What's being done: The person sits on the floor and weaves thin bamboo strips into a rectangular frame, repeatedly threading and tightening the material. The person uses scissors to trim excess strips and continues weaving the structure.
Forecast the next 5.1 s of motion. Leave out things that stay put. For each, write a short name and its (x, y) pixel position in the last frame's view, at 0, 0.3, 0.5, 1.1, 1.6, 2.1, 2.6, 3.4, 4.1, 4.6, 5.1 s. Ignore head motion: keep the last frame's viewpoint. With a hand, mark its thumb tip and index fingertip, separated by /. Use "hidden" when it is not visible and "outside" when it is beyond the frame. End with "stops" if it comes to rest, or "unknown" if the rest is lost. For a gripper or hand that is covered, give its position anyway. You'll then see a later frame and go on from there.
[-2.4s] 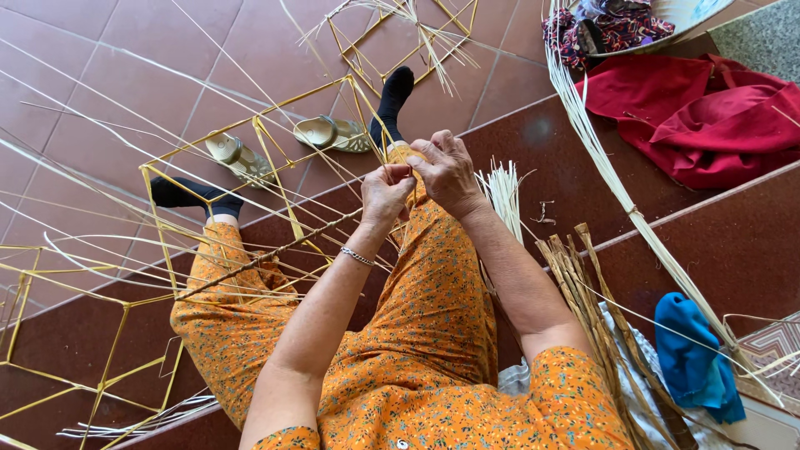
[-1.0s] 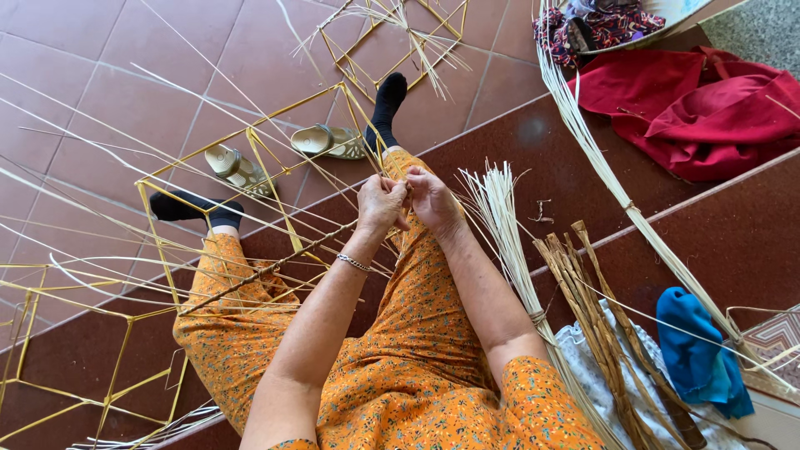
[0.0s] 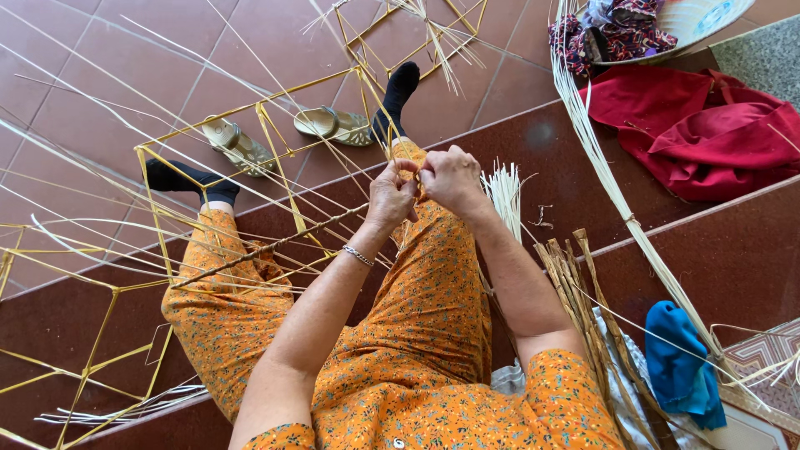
rectangular bamboo frame with thin strips: (275, 181) (276, 182) (276, 184) (274, 181) (277, 183) (282, 185) (283, 183) (273, 190) (282, 183) (289, 190) (274, 155)
left hand: (415, 180)/(416, 170) (418, 180)/(423, 171) (418, 178)/(423, 171) (419, 173)/(425, 176) (418, 173)/(408, 182) (421, 178)/(412, 192) (326, 260)/(313, 233) (214, 203)/(169, 173) (314, 112)/(225, 109) (287, 138)/(283, 145) (276, 108)/(283, 119)
right hand: (426, 172)/(429, 177) (424, 173)/(429, 179) (427, 182)/(431, 187) (428, 189)/(429, 195) (414, 195)/(422, 195) (413, 193)/(423, 205) (426, 205)/(436, 188) (354, 181)/(374, 125) (345, 175)/(343, 153) (402, 162)/(403, 150) (417, 172)/(405, 160)

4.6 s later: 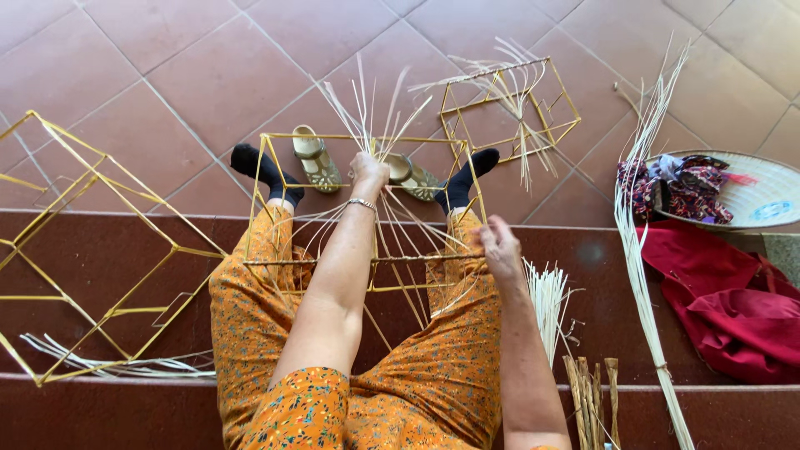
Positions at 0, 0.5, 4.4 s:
rectangular bamboo frame with thin strips: (369, 210) (375, 177) (313, 260)
left hand: (383, 166)/(375, 170) (391, 140)/(391, 150) (285, 190)/(283, 198)
right hand: (484, 225)/(484, 215) (497, 239)/(487, 225) (503, 436)/(508, 436)

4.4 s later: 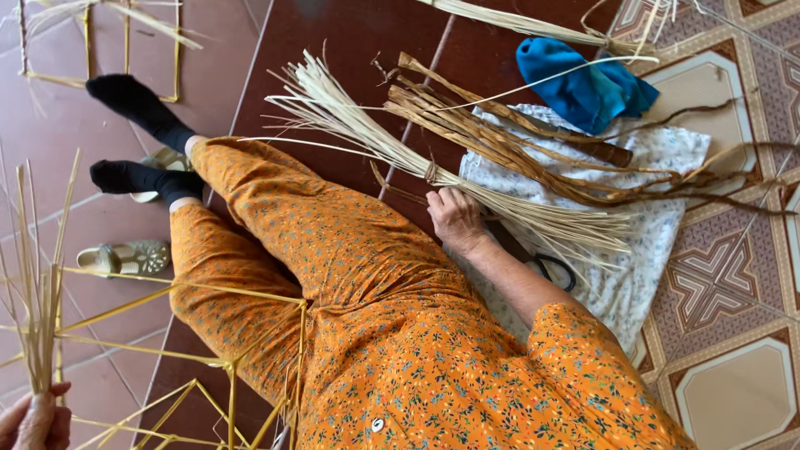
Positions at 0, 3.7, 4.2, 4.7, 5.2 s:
rectangular bamboo frame with thin strips: (175, 350) hidden hidden (154, 321) (76, 364)
large black-handled scissors: (525, 254) (602, 179) (589, 224) (532, 256) (312, 328)
short brown binding strip: hidden (644, 92) (624, 149) (542, 160) (148, 214)
right hand: (432, 209)/(433, 204) (606, 178)/(583, 180) (584, 229)/(567, 223) (518, 255)/(528, 227) (333, 343)/(315, 291)

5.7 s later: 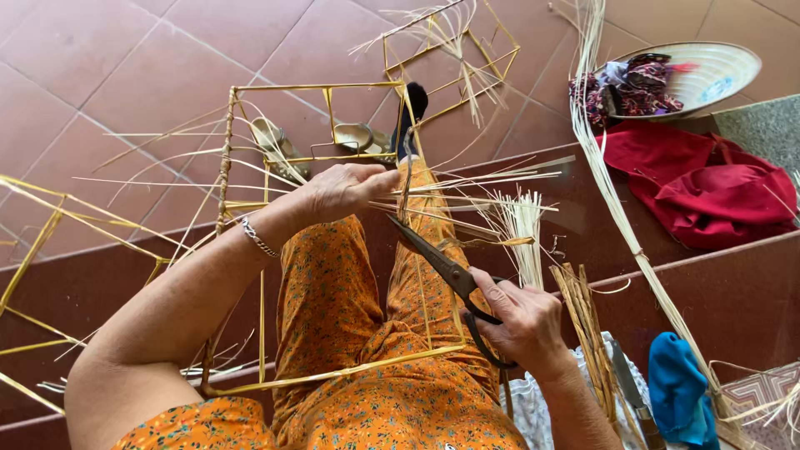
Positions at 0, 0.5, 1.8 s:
large black-handled scissors: (458, 281) (459, 274) (450, 240)
right hand: (459, 309)/(473, 266) (467, 318)/(470, 255) (462, 288)/(464, 217)

